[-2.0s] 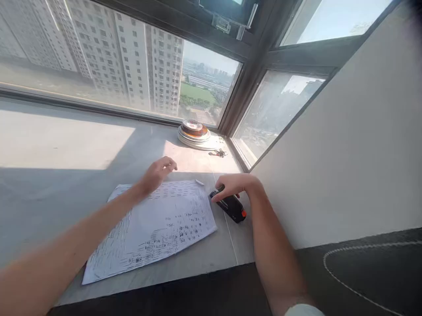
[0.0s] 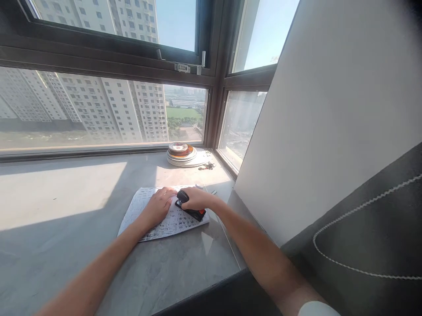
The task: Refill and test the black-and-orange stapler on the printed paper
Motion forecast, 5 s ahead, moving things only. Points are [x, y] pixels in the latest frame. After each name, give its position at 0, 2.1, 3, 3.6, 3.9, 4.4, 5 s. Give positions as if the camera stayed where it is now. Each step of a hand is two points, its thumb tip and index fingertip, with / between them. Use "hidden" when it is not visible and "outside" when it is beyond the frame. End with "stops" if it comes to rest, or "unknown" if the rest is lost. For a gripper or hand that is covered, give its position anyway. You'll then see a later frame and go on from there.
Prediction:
black-and-orange stapler: [191, 207] [180, 213] [180, 213] [180, 213] [180, 211] [193, 176] [179, 194]
left hand: [171, 197]/[179, 194] [8, 237]/[16, 236] unknown
right hand: [183, 207]/[181, 201] [132, 210]/[126, 206] [178, 202]/[169, 190] [189, 187]/[180, 189] [175, 216]/[175, 203] [196, 176]/[193, 165] [181, 189]/[176, 184]

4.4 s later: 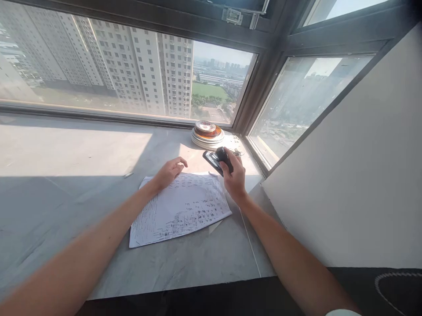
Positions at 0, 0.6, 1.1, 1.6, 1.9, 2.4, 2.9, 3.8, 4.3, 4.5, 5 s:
black-and-orange stapler: [220, 162] [201, 177] [202, 178] [203, 179] [205, 176] [202, 172] [204, 171] [194, 194] stops
strip of staples: hidden hidden hidden hidden hidden hidden hidden [188, 166] [191, 173] stops
left hand: [184, 168]/[187, 168] [187, 165]/[190, 171] [177, 154]/[190, 167] [171, 151]/[187, 161] [166, 146]/[184, 155] [173, 151]/[192, 166] [181, 159]/[190, 166] [188, 169]/[188, 167] [191, 177]/[191, 177] stops
right hand: [224, 162]/[222, 149] [205, 173]/[199, 167] [214, 165]/[211, 172] [208, 172]/[204, 172] [205, 181]/[201, 172] [207, 177]/[196, 172] [207, 177]/[194, 174] [194, 201]/[192, 189] [199, 181]/[195, 182] [201, 180]/[195, 179] [200, 180]/[193, 179]

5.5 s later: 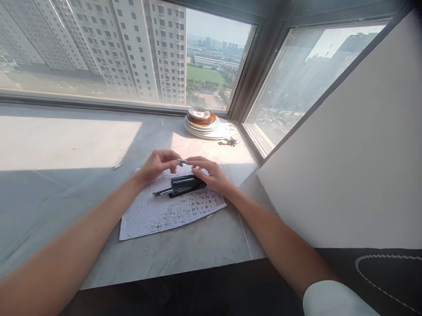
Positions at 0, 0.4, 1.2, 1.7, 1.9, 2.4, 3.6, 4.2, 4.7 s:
black-and-orange stapler: [187, 184] [187, 184] [187, 184] [187, 184] [187, 183] [186, 182] [193, 169] stops
strip of staples: [117, 166] [117, 166] [117, 166] [117, 166] [117, 166] [119, 165] [172, 165] stops
left hand: [181, 162]/[183, 163] [181, 162]/[182, 163] [180, 161]/[182, 162] [180, 158]/[181, 161] [160, 145]/[162, 150] [123, 168]/[120, 165] [174, 166]/[172, 163] stops
right hand: [192, 169]/[182, 163] [194, 167]/[184, 161] [229, 154]/[229, 162] [188, 188]/[183, 177] [188, 190]/[184, 182] [188, 189]/[186, 181] [192, 172]/[195, 170] stops

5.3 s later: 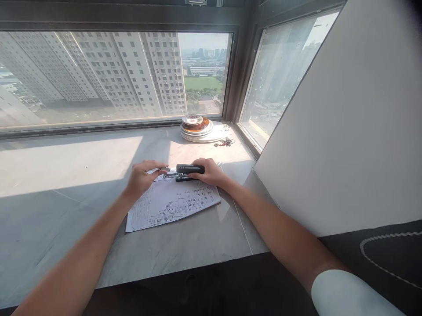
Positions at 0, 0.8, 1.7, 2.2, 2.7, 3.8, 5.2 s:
black-and-orange stapler: [190, 172] [190, 172] [189, 171] [190, 171] [183, 179] [216, 187] [216, 187]
left hand: [168, 170]/[169, 167] [174, 176]/[173, 174] [174, 177]/[175, 175] [164, 178]/[165, 176] [173, 178]/[172, 171] [141, 153]/[151, 160] unknown
right hand: [188, 175]/[191, 172] [188, 175]/[191, 172] [188, 176]/[190, 172] [188, 175]/[191, 172] [181, 181]/[186, 178] [222, 171]/[218, 168] [177, 188]/[160, 178]

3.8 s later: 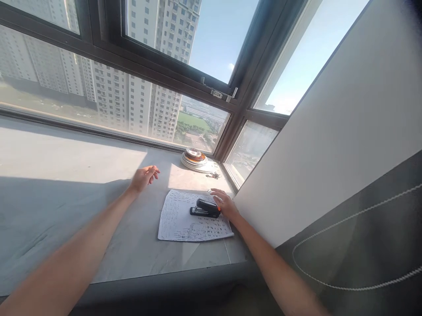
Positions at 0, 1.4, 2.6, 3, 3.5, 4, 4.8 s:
black-and-orange stapler: [206, 209] [206, 209] [180, 201] [201, 183] [207, 193] [199, 193] [195, 197]
printed paper sheets: [192, 217] [192, 217] [192, 217] [177, 204] [169, 206] [167, 211] [167, 212]
right hand: [213, 196]/[209, 194] [174, 203]/[162, 191] [181, 203]/[176, 194] [201, 186]/[199, 179] [206, 196]/[204, 193] [194, 190]/[200, 196] [191, 194]/[194, 199]

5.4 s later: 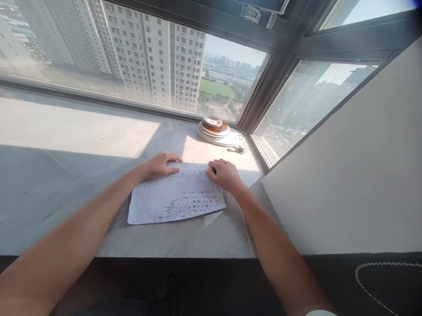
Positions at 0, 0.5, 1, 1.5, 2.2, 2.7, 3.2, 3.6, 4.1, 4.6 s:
black-and-orange stapler: [214, 170] [223, 167] [224, 166] [225, 167] [227, 162] [188, 184] [190, 185] [189, 182] [194, 183] [193, 182]
left hand: [180, 171]/[184, 164] [181, 161]/[182, 164] [181, 170]/[182, 165] [181, 159]/[172, 167] [181, 160]/[177, 164] [183, 162]/[179, 164] [181, 160]/[177, 163] [182, 162]/[178, 164] [181, 161]/[186, 166] [183, 156]/[192, 165]
right hand: [210, 168]/[215, 175] [218, 163]/[223, 171] [222, 161]/[226, 169] [222, 161]/[227, 169] [228, 151]/[230, 163] [177, 178]/[190, 184] [182, 181]/[188, 182] [185, 187]/[192, 182] [206, 176]/[201, 173] [209, 182]/[197, 173]

